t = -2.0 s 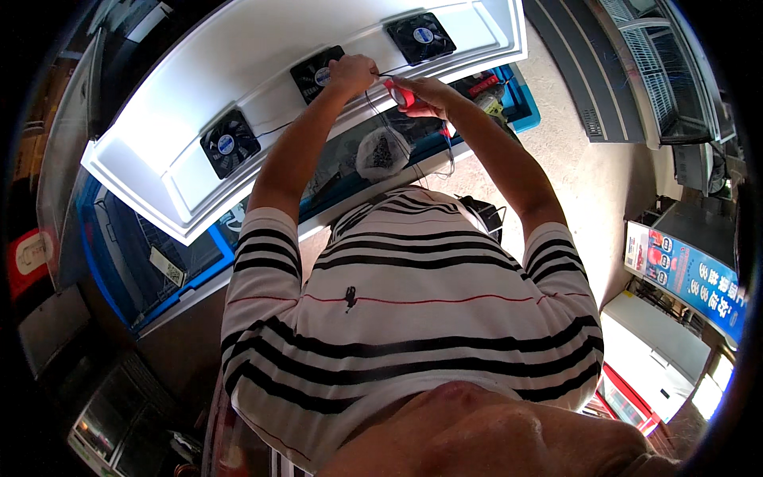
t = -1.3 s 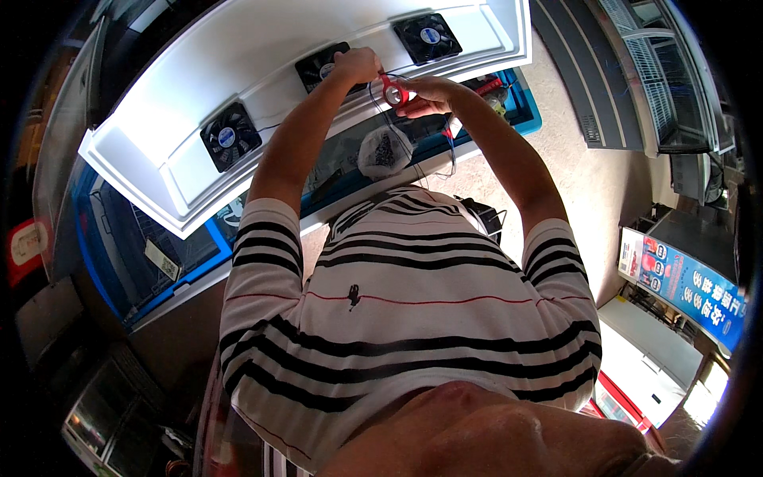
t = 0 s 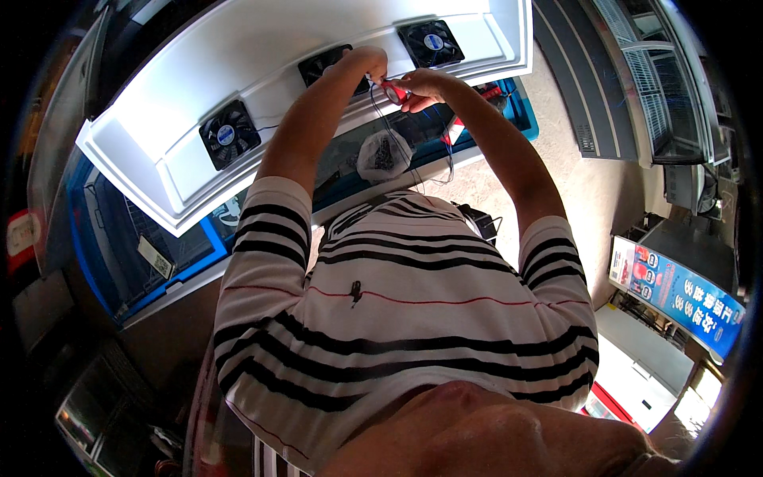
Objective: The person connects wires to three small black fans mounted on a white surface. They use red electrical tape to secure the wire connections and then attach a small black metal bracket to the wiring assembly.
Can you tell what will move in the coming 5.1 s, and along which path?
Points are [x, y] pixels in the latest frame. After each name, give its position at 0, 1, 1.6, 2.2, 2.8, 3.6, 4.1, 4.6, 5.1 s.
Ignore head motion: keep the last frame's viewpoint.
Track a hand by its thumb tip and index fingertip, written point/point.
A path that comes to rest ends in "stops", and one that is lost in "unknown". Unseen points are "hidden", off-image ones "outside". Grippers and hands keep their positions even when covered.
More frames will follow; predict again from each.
red electrical tape roll: [396, 95] [396, 95] [397, 96] [397, 96] [397, 94] [396, 88] [399, 75] [392, 77] [391, 76]
right hand: [391, 81]/[397, 94] [388, 79]/[398, 96] [390, 82]/[399, 94] [389, 81]/[400, 96] [386, 77]/[401, 94] [394, 94]/[397, 89] [392, 92]/[392, 71] stops

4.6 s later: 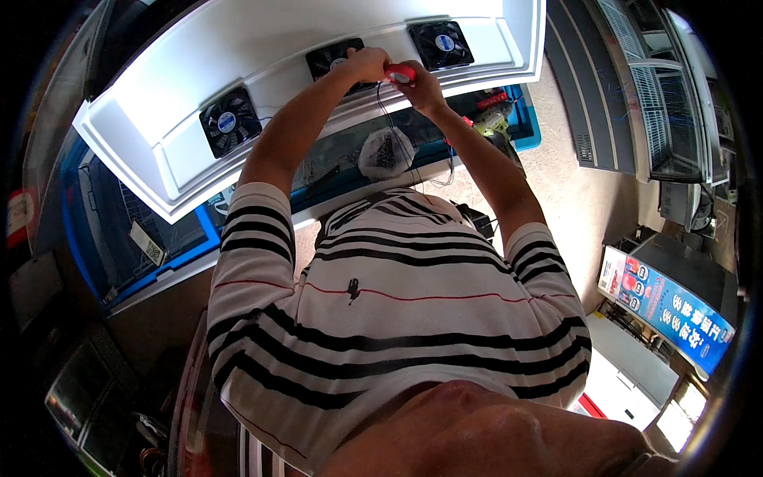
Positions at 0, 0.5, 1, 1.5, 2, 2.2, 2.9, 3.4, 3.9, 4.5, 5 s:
red electrical tape roll: [401, 74] [399, 73] [394, 65] [390, 61] [381, 61] [381, 60] [384, 59] [389, 62] stops
left hand: [388, 81]/[385, 69] [385, 79]/[384, 69] [387, 80]/[386, 54] [386, 75]/[378, 49] [386, 78]/[387, 69] [386, 78]/[389, 73] [385, 77]/[392, 72] [383, 78]/[390, 71] [384, 78]/[388, 73] [389, 77]/[388, 74] [392, 78]/[394, 72]
right hand: [394, 85]/[400, 67] [402, 79]/[398, 68] [397, 76]/[399, 67] [391, 73]/[396, 74] [391, 70]/[392, 69] [392, 67]/[392, 65] [399, 75]/[395, 66] [401, 71]/[393, 70] stops

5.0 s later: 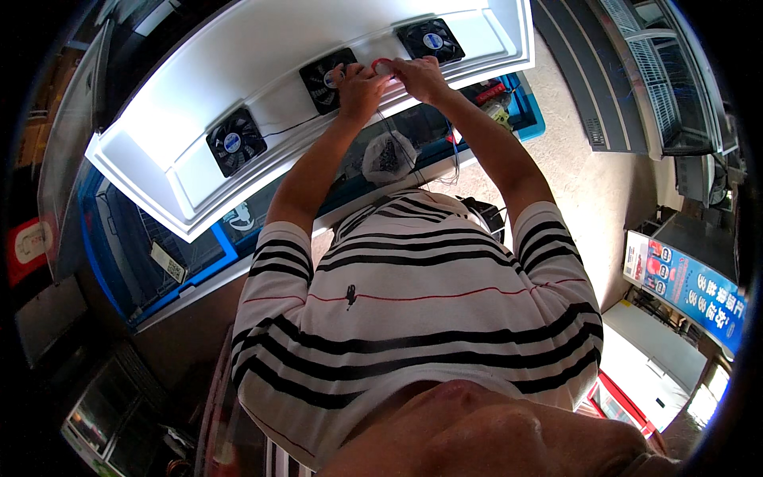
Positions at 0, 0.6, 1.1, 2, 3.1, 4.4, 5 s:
red electrical tape roll: [381, 68] [387, 73] [389, 74] [392, 80] [395, 94] [382, 67] [383, 64]
left hand: [386, 83]/[387, 77] [385, 81]/[384, 75] [385, 80]/[388, 75] [385, 80]/[389, 77] [386, 81]/[385, 78] [381, 80]/[372, 61] [381, 82]/[374, 66]
right hand: [398, 72]/[394, 71] [418, 90]/[413, 75] [412, 92]/[411, 77] [407, 88]/[402, 81] [390, 91]/[394, 101] [392, 80]/[386, 62] [390, 74]/[385, 58]

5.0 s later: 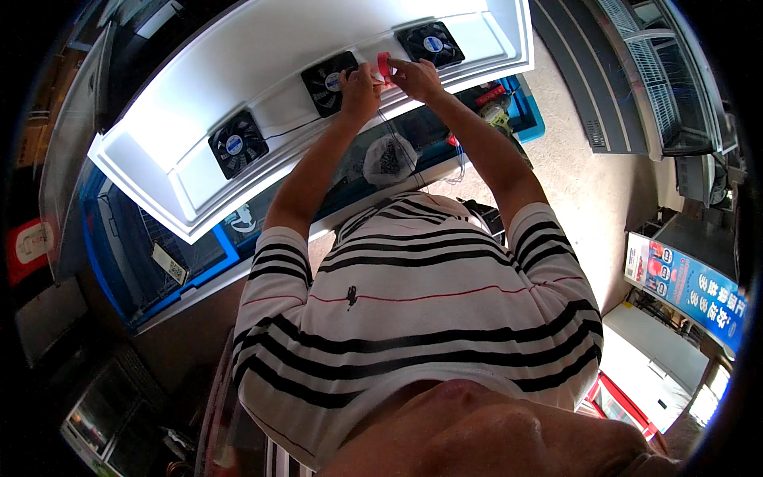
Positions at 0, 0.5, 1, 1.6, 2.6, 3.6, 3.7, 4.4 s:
red electrical tape roll: [384, 67] [385, 66] [380, 70] [392, 73] [390, 92] [382, 71] stops
bundle of thin fan wires: [383, 83] [391, 83] [393, 80] [402, 79] [398, 85] [386, 85] [387, 84] [395, 80]
left hand: [382, 85]/[375, 69] [387, 86]/[390, 83] [387, 84]/[385, 80] [390, 82]/[390, 77] [386, 83]/[389, 81] [387, 90]/[374, 75] [387, 90]/[374, 74] [389, 86]/[386, 82]
right hand: [391, 77]/[386, 61] [393, 75]/[387, 62] [401, 82]/[397, 70] [407, 100]/[408, 85] [385, 98]/[388, 98] [385, 69]/[383, 65] [384, 68]/[383, 64] [396, 96]/[403, 90]

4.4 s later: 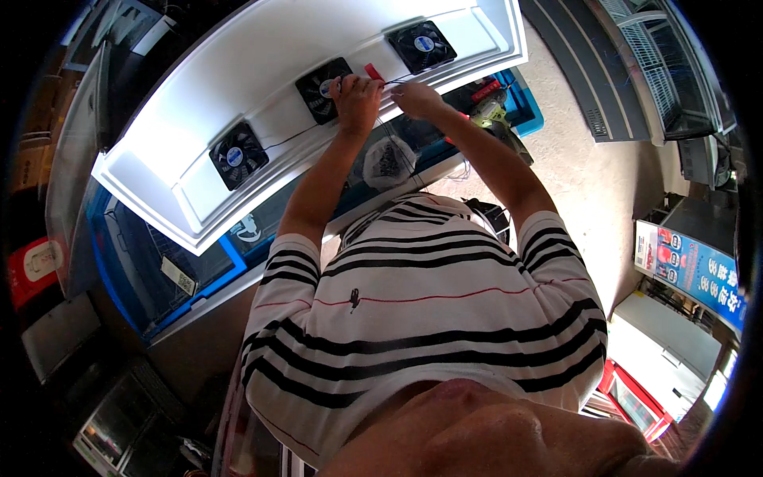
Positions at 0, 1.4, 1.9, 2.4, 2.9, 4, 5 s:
red electrical tape roll: [373, 74] [383, 73] [384, 73] [380, 74] [386, 75] [386, 94] [382, 73]
right hand: [392, 98]/[398, 91] [388, 89]/[389, 85] [388, 88]/[391, 81] [393, 87]/[394, 87] [395, 91]/[395, 85] [381, 100]/[387, 95] [393, 74]/[392, 65]

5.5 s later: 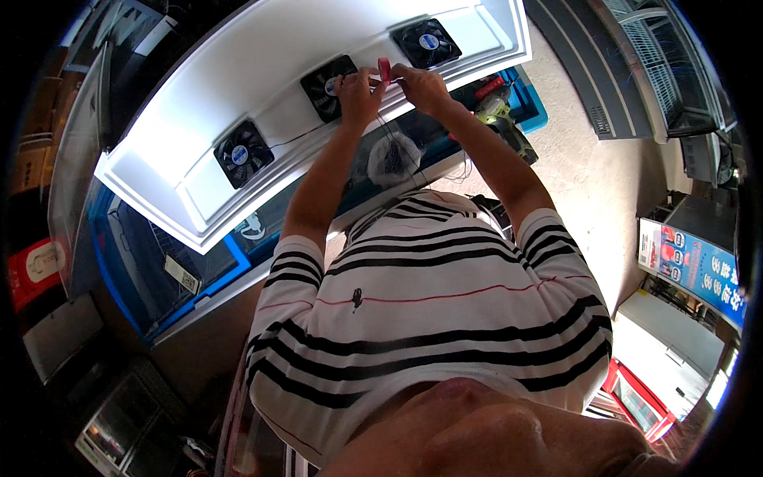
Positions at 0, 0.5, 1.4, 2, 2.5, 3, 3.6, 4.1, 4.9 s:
red electrical tape roll: [384, 69] [387, 68] [379, 68] [385, 68] [392, 84] [388, 92] [394, 99] stops
left hand: [386, 86]/[377, 76] [378, 80]/[374, 70] [387, 78]/[382, 78] [390, 81]/[385, 76] [387, 79]/[383, 75] [384, 80]/[385, 77] [388, 86]/[389, 82] [387, 86]/[384, 73] [345, 189]/[342, 184]
right hand: [398, 80]/[394, 74] [399, 75]/[398, 73] [402, 83]/[402, 76] [393, 84]/[395, 81] [392, 90]/[399, 82] [385, 98]/[392, 90] [394, 99]/[396, 104] [401, 104]/[403, 103] [399, 108]/[401, 103]

